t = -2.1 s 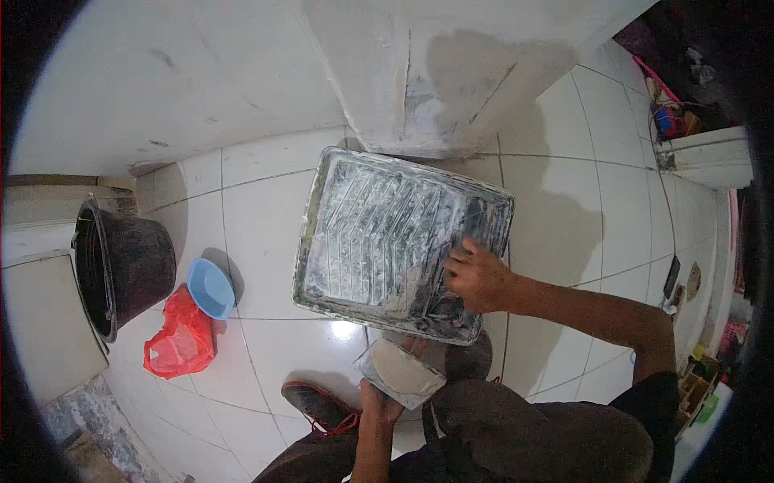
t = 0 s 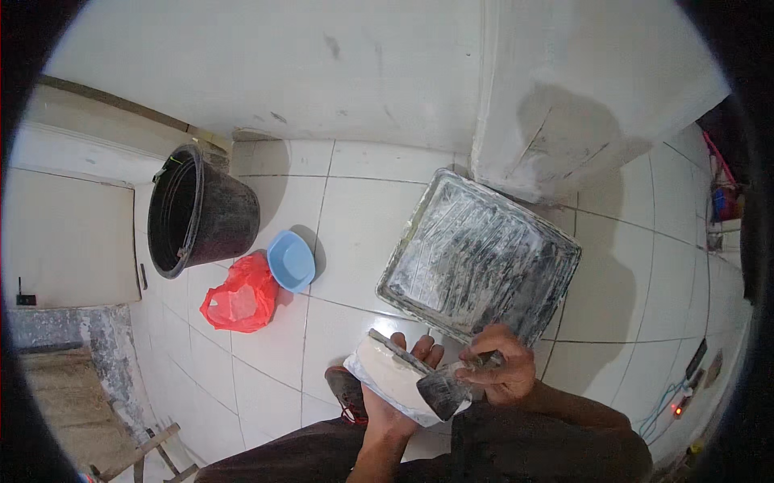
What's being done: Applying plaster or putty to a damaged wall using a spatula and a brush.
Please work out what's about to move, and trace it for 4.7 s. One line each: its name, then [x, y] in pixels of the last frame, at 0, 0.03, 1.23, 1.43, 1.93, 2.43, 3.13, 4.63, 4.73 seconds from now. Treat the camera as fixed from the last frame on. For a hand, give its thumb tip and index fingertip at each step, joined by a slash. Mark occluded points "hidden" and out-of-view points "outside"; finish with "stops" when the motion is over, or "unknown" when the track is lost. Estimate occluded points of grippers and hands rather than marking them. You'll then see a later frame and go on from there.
wide rectangular plaster scraper: [397, 379] [397, 379] [439, 388] [445, 387] [448, 384] [448, 384] [445, 382] [417, 369] [419, 369]
small putty knife with dark handle: [455, 384] [455, 384] [543, 328] [534, 357] [516, 368] [520, 371] [535, 357] [544, 333] [545, 330]
left hand: [370, 347]/[400, 344] [370, 347]/[400, 345] [412, 364]/[443, 352] [419, 365]/[446, 356] [423, 362]/[453, 353] [422, 360]/[454, 347] [411, 360]/[452, 350] [387, 345]/[423, 339] [390, 344]/[425, 340]
right hand: [465, 374]/[461, 382] [465, 375]/[461, 382] [558, 341]/[555, 329] [545, 370]/[551, 363] [525, 391]/[531, 381] [533, 394]/[535, 375] [531, 386]/[538, 368] [565, 363]/[563, 334] [562, 360]/[561, 331]

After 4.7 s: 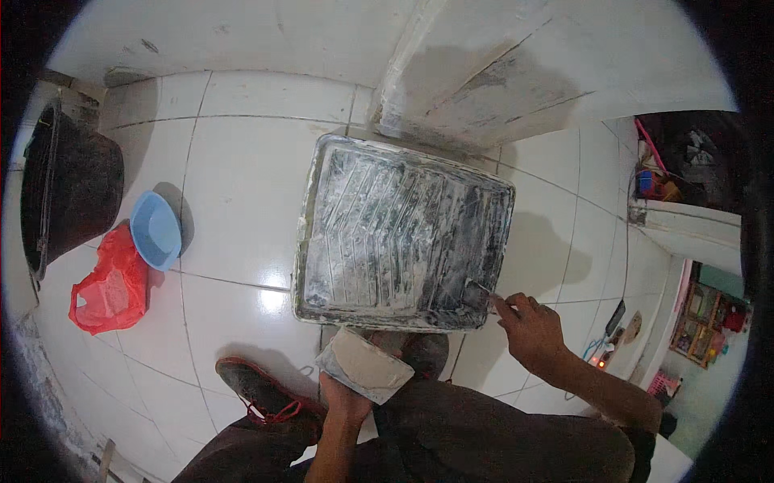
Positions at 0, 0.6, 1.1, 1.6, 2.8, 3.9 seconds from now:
small putty knife with dark handle: [486, 297] [479, 312] [467, 312] [461, 321] [448, 323] [463, 349]
plaster-smeared paint tray: [405, 235] [403, 235] [403, 235] [403, 237] [401, 238] [446, 258]
left hand: [324, 351]/[357, 331] [330, 344]/[362, 322] [326, 346]/[359, 322] [327, 343]/[358, 322] [314, 357]/[342, 336] [292, 323]/[378, 297]
right hand: [510, 325]/[503, 297] [492, 350]/[491, 323] [477, 348]/[481, 327] [470, 343]/[472, 327] [465, 345]/[462, 329] [508, 361]/[482, 311]

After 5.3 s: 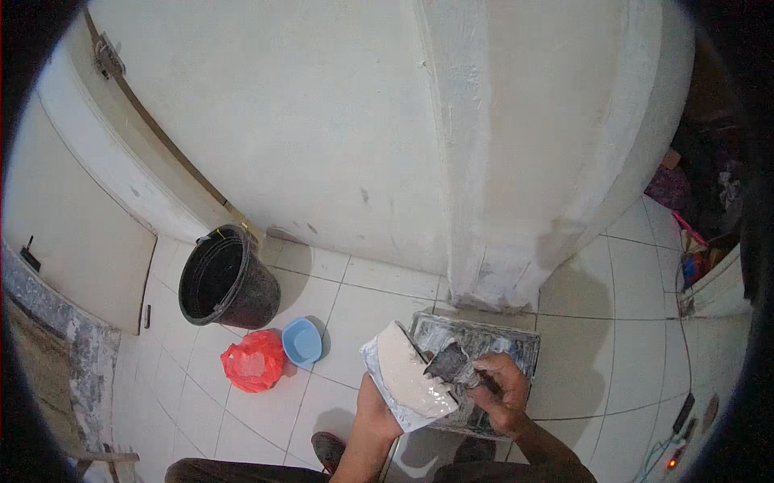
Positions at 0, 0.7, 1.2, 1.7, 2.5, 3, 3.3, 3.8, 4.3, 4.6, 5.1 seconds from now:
wide rectangular plaster scraper: [406, 378] [412, 376] [408, 377] [406, 381] [416, 379] [412, 379] [428, 395] [416, 422] [417, 421] [419, 411] [430, 414]
small putty knife with dark handle: [462, 371] [456, 368] [459, 383] [476, 355] [498, 367] [496, 377] [490, 330] [431, 345] [461, 356] [460, 349] [438, 352]
left hand: [383, 353]/[410, 348] [386, 351]/[417, 347] [386, 352]/[412, 350] [388, 349]/[414, 350] [390, 354]/[420, 348] [388, 356]/[418, 347] [408, 371]/[441, 369] [412, 380]/[437, 392] [410, 383]/[435, 393] [413, 375]/[442, 384] [426, 381]/[454, 388]
right hand: [477, 388]/[477, 365] [467, 371]/[473, 360] [472, 384]/[477, 389] [486, 373]/[495, 353] [499, 373]/[507, 357] [493, 379]/[501, 373] [511, 335]/[507, 315] [464, 334]/[452, 323] [490, 350]/[481, 340] [490, 345]/[481, 325] [478, 338]/[463, 327]

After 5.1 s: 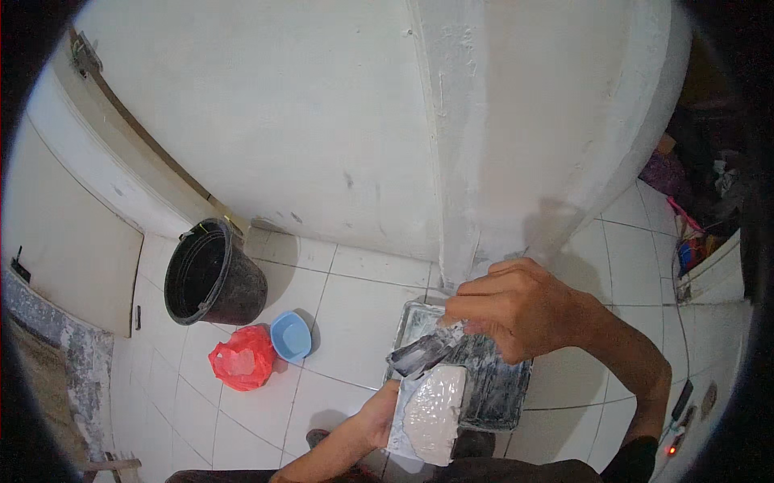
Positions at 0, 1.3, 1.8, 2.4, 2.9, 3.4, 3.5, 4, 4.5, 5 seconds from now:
wide rectangular plaster scraper: [427, 412] [414, 375] [422, 381] [418, 385] [422, 389] [414, 408] [413, 409] [418, 410] [407, 396] [424, 386]
small putty knife with dark handle: [433, 348] [442, 364] [457, 374] [481, 322] [444, 322] [430, 354] [428, 356] [427, 376] [462, 340] [460, 367]
left hand: [420, 376]/[451, 384] [399, 354]/[431, 347] [402, 355]/[433, 348] [400, 356]/[435, 353] [416, 362]/[446, 361] [415, 362]/[440, 368] [415, 358]/[439, 365] [412, 366]/[432, 376] [418, 368]/[439, 363] [407, 363]/[434, 360]
right hand: [477, 332]/[459, 320] [488, 373]/[469, 354] [473, 365]/[476, 371] [509, 332]/[510, 314] [481, 326]/[470, 305] [471, 355]/[451, 334] [475, 359]/[447, 337] [494, 371]/[443, 356] [478, 350]/[469, 332] [471, 364]/[477, 370]

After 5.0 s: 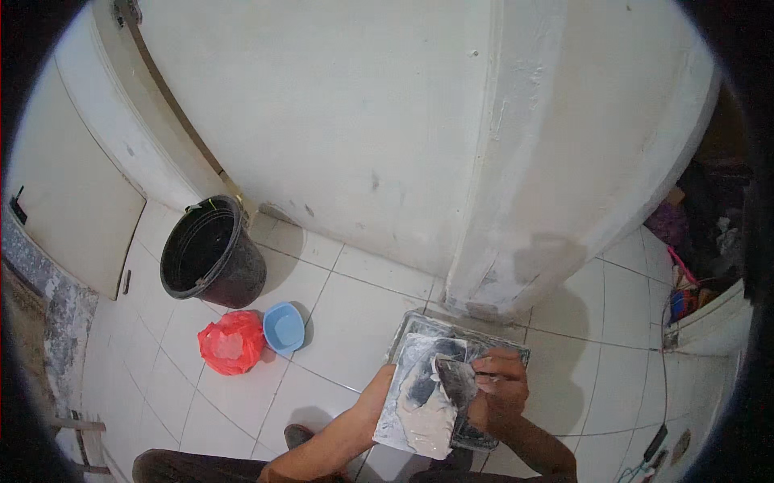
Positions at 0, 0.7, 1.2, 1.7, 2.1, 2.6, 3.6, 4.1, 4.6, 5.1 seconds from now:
wide rectangular plaster scraper: [422, 395] [407, 388] [383, 350] [382, 350] [391, 351] [396, 360] [421, 380] [426, 375] [424, 376] [412, 368]
small putty knife with dark handle: [461, 380] [493, 380] [501, 364] [451, 414] [452, 412] [463, 416] [482, 397] [461, 387] [459, 372] [491, 385]
left hand: [408, 370]/[436, 371] [398, 362]/[425, 359] [354, 334]/[381, 320] [347, 347]/[367, 322] [353, 344]/[372, 325] [356, 341]/[383, 329] [396, 349]/[430, 344] [403, 350]/[435, 346] [398, 348]/[432, 342] [381, 346]/[417, 335]
right hand: [470, 379]/[478, 384] [488, 395]/[500, 386] [513, 390]/[513, 364] [473, 427]/[466, 391] [477, 424]/[464, 394] [491, 431]/[476, 398] [500, 411]/[482, 388] [503, 381]/[477, 388] [482, 388]/[479, 390] [506, 394]/[495, 403]

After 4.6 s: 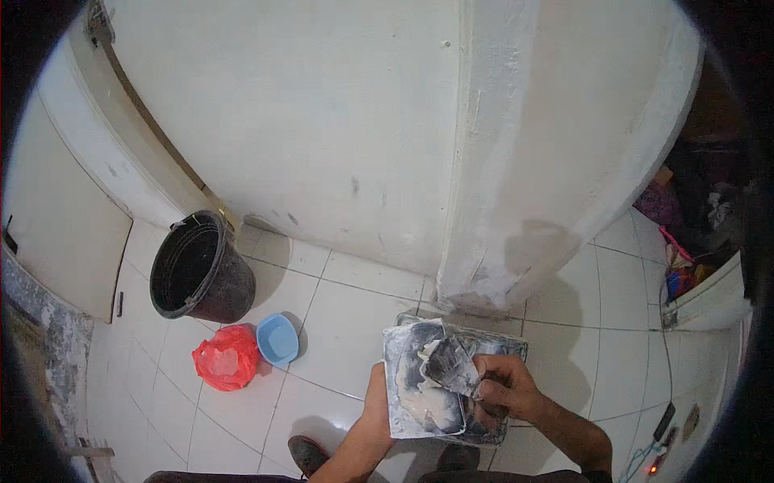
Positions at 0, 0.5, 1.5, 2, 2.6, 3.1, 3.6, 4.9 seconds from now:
wide rectangular plaster scraper: [423, 379] [410, 372] [408, 363] [408, 359] [408, 367] [404, 366] [401, 367] [403, 380]
small putty knife with dark handle: [458, 373] [492, 383] [463, 394] [446, 413] [433, 400] [442, 414] [442, 392] [468, 383]
left hand: [394, 353]/[428, 345] [377, 352]/[412, 339] [374, 350]/[406, 332] [373, 358]/[401, 337] [389, 400]/[403, 374] [382, 387]/[408, 377] [367, 375]/[391, 356] [370, 361]/[403, 347]
right hand: [483, 388]/[480, 390] [508, 392]/[498, 401] [498, 403]/[476, 394] [486, 419]/[467, 409] [470, 412]/[451, 404] [465, 427]/[464, 419] [462, 411]/[455, 399] [495, 393]/[486, 380]

